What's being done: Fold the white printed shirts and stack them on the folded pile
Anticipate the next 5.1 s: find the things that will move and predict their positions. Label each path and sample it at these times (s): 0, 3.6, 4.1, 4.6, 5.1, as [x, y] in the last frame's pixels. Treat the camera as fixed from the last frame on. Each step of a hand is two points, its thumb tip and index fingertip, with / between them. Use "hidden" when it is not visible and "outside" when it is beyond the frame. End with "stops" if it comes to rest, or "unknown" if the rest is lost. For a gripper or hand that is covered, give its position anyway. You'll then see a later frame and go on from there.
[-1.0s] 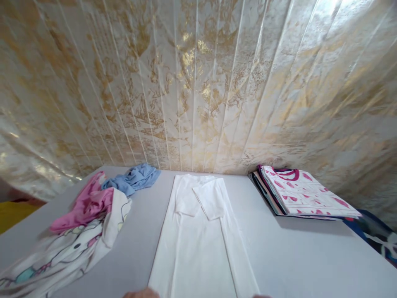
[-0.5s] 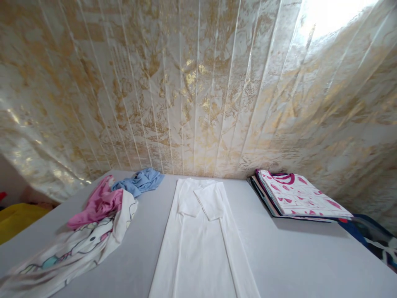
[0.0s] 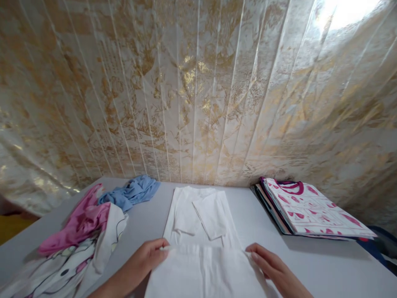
white printed shirt: [202, 247] [202, 260] [203, 257] [203, 254] [199, 242]
right hand: [246, 243]/[243, 251] [247, 284]/[242, 280] unknown

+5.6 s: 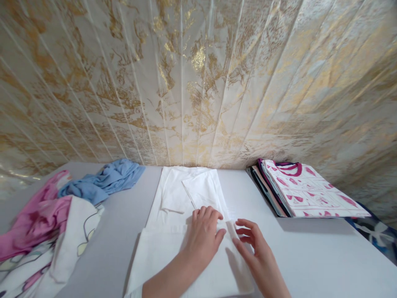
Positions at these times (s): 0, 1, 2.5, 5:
left hand: [222, 228]/[223, 223] [223, 229]/[228, 222] [229, 247]/[237, 238] unknown
right hand: [236, 236]/[237, 224] [239, 233]/[236, 220] [244, 253]/[236, 231] [154, 230]/[144, 233]

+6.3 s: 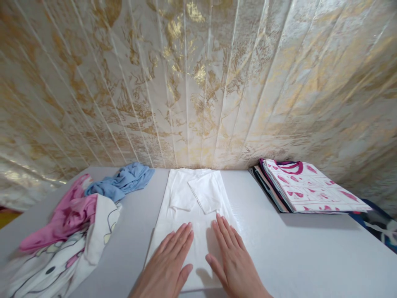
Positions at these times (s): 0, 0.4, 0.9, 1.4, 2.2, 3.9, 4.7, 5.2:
white printed shirt: [196, 229] [196, 229] [196, 229] [196, 229] [196, 229] [192, 244] [185, 216] [187, 223]
left hand: [188, 260]/[197, 234] [197, 259]/[205, 231] [179, 252]/[182, 223] [176, 262]/[177, 230] [187, 225]/[184, 201] [147, 259]/[149, 262] [152, 209]/[143, 194] [147, 238]/[155, 218]
right hand: [210, 253]/[214, 224] [205, 251]/[207, 223] [212, 256]/[215, 227] [222, 256]/[225, 226] [211, 228]/[213, 204] [250, 250]/[247, 254] [216, 201]/[211, 194] [222, 217]/[215, 209]

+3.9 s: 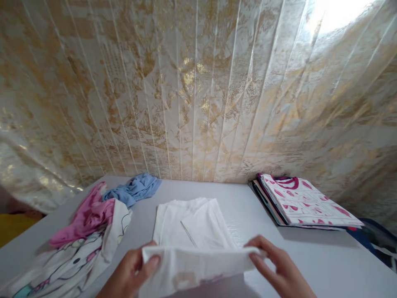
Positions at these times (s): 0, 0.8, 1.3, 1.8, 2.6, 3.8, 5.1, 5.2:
white printed shirt: [195, 245] [189, 223] [190, 229] [192, 229] [193, 229] [188, 230] [192, 229] [192, 229]
left hand: [158, 252]/[158, 258] [160, 214]/[152, 201] [156, 239]/[163, 222] [187, 243]/[191, 223] [191, 236]/[188, 211] [159, 219]/[155, 231] [181, 231]/[183, 211] [179, 230]/[180, 211]
right hand: [244, 248]/[242, 254] [217, 209]/[213, 203] [223, 225]/[216, 218] [195, 242]/[199, 219] [219, 202]/[219, 195] unknown

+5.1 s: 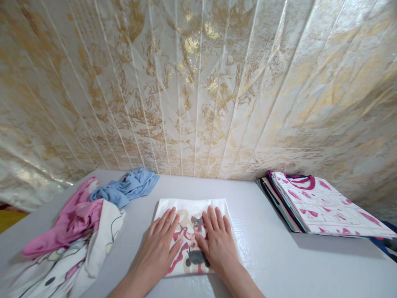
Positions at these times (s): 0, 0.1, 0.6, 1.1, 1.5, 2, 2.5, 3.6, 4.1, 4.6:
white printed shirt: [193, 235] [193, 235] [196, 237] [196, 231] [199, 248] [200, 245] [198, 244] [198, 246] [196, 248] [195, 249]
left hand: [180, 238]/[183, 215] [178, 237]/[179, 214] [150, 254]/[152, 252] [186, 274]/[193, 243] [171, 236]/[177, 218] [188, 227]/[194, 211] [231, 210]/[230, 210] [231, 210]/[231, 211] [228, 220]/[234, 215] unknown
right hand: [196, 233]/[202, 212] [196, 234]/[202, 213] [184, 244]/[185, 218] [194, 215]/[185, 205] [245, 235]/[240, 217] [246, 240]/[241, 230] [248, 239]/[245, 245] [243, 239]/[248, 253] [245, 240]/[249, 255] [164, 218]/[163, 212]

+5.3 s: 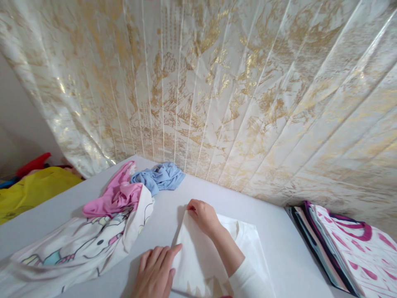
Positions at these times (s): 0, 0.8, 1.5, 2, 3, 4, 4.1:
left hand: [171, 266]/[183, 248] [179, 241]/[183, 233] [216, 252]/[228, 240] [260, 239]/[269, 238] [259, 234]/[263, 238] [211, 254]/[214, 228] [210, 253]/[215, 230]
right hand: [192, 210]/[188, 211] [207, 231]/[198, 221] [279, 257]/[276, 265] [270, 263]/[275, 279] [273, 285]/outside [229, 260]/[239, 237] [229, 261]/[239, 238]

